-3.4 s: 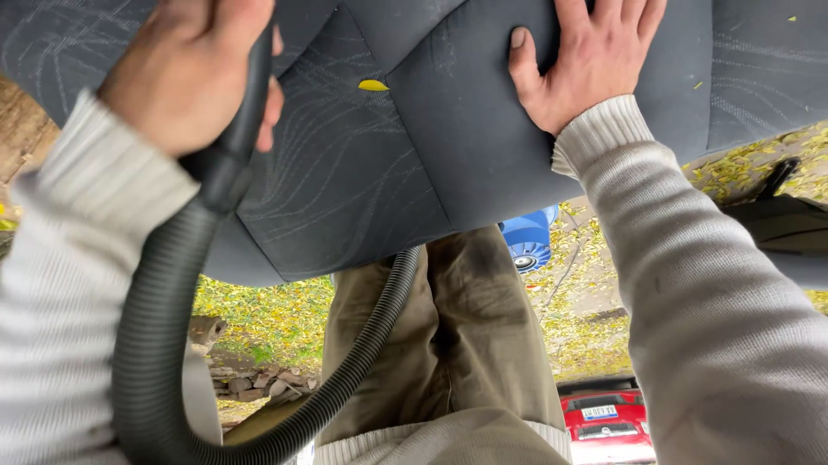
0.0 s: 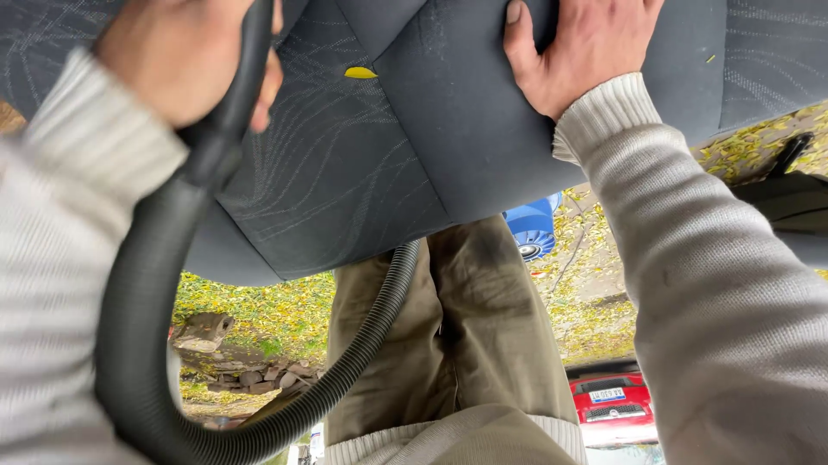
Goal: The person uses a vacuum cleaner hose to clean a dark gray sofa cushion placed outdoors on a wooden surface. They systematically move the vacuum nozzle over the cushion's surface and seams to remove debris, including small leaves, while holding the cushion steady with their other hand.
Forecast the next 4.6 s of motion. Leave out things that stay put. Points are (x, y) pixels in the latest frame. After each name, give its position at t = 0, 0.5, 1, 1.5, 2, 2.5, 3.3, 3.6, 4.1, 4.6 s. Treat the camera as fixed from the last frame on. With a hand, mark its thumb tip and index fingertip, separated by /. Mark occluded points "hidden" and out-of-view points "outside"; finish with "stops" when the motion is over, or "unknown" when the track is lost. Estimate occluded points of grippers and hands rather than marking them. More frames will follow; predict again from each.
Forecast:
gray ribbed vacuum hose with black nozzle: (149, 271) (153, 277) (196, 280) (226, 278) (224, 275) (263, 273) (266, 178) (287, 244) (278, 254) (305, 240)
left hand: outside/(267, 39) outside/(263, 38) outside/(302, 29) outside/(322, 48) outside/(336, 38) outside/(355, 27) outside outside outside outside

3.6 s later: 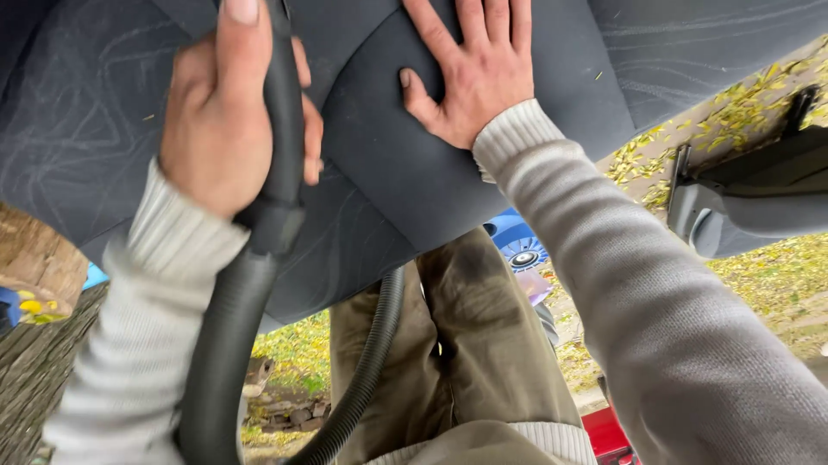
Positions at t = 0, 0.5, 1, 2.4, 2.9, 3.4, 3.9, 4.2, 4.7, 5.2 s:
gray ribbed vacuum hose with black nozzle: (233, 310) (223, 321) (249, 304) (282, 225) (295, 200) (291, 182) (287, 154) (303, 245) (272, 242) (255, 265)
left hand: outside/(300, 79) outside/(291, 75) outside/(320, 48) outside outside outside outside outside outside outside
right hand: (416, 80)/outside (412, 81)/outside (412, 81)/outside (401, 85)/outside (400, 81)/outside (401, 83)/outside (396, 86)/outside stops

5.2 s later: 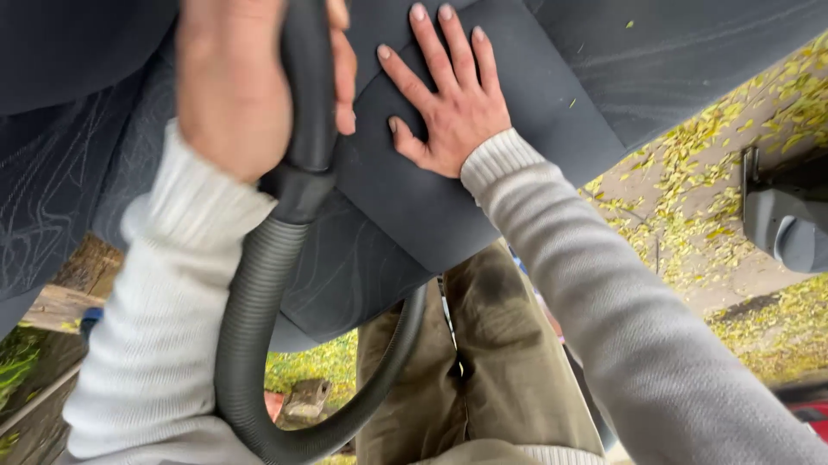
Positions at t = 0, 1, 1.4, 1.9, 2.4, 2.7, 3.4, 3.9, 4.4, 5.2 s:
gray ribbed vacuum hose with black nozzle: (256, 284) (272, 262) (277, 256) (248, 301) (238, 251) (227, 316) (217, 309) (232, 276) (196, 318) (175, 326)
right hand: (393, 122)/(383, 47) (397, 119)/(391, 44) (401, 124)/(394, 52) (404, 121)/(398, 48) (413, 116)/(405, 43) (404, 118)/(400, 44) (406, 113)/(404, 40) (410, 112)/(408, 38) (411, 111)/(406, 36) (416, 106)/(416, 29)

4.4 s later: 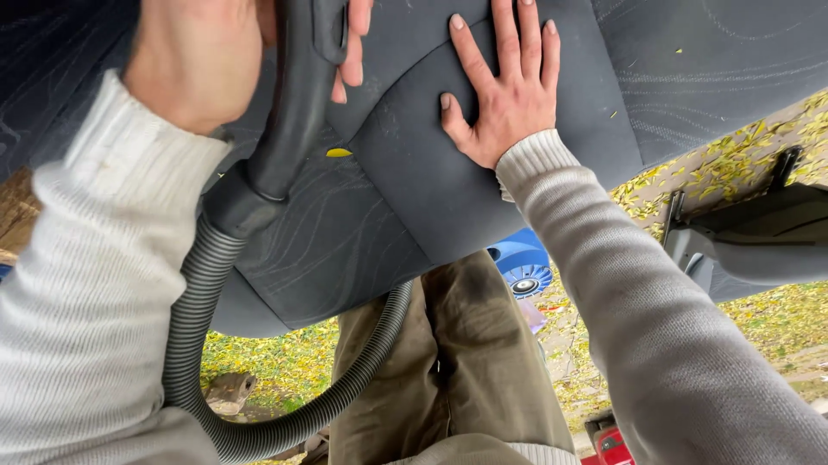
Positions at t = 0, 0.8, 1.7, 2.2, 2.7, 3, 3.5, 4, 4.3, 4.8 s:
gray ribbed vacuum hose with black nozzle: (197, 284) (170, 292) (166, 292) (197, 336) (234, 388) (263, 377) (245, 370) (253, 369) (257, 368) (165, 379)
left hand: outside/(358, 13) outside/(336, 44) (292, 5)/(314, 57) unknown
right hand: (444, 97)/(456, 20) (449, 93)/(465, 16) (457, 88)/(472, 8) (459, 85)/(477, 8) stops

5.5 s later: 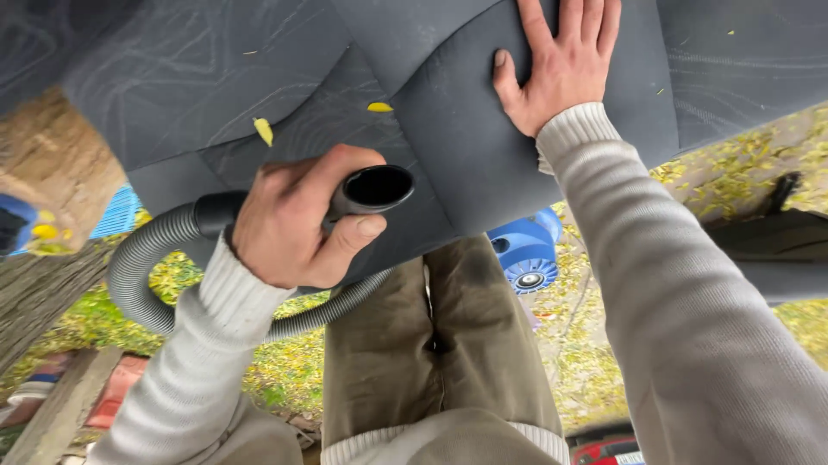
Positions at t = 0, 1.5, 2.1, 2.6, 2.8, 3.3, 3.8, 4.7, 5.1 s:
gray ribbed vacuum hose with black nozzle: (145, 242) outside hidden hidden hidden outside hidden hidden hidden
left hand: (384, 220)/(372, 171) outside outside unknown
right hand: (499, 59)/outside outside outside outside outside (823, 193)/outside outside outside unknown

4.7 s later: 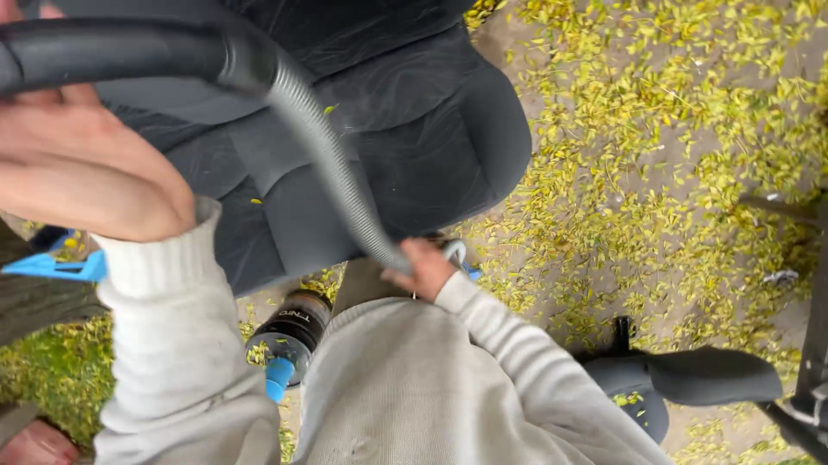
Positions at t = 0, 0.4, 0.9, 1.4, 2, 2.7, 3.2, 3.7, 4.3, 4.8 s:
gray ribbed vacuum hose with black nozzle: (321, 149) (177, 272) (226, 195) (236, 190) (211, 200) (196, 182) (219, 128) (254, 89) (270, 114) (251, 87)
left hand: outside/(72, 111) (155, 68)/(184, 89) (243, 56)/(264, 72) (255, 61)/(275, 69) (212, 50)/(234, 61) (199, 35)/(232, 53) outside/(239, 13) outside outside outside
right hand: (395, 277)/(403, 254) (341, 215)/(335, 173) (365, 108)/(364, 84) (391, 124)/(430, 75) (392, 175)/(398, 142) (393, 180)/(402, 149) (402, 180)/(410, 149) stops

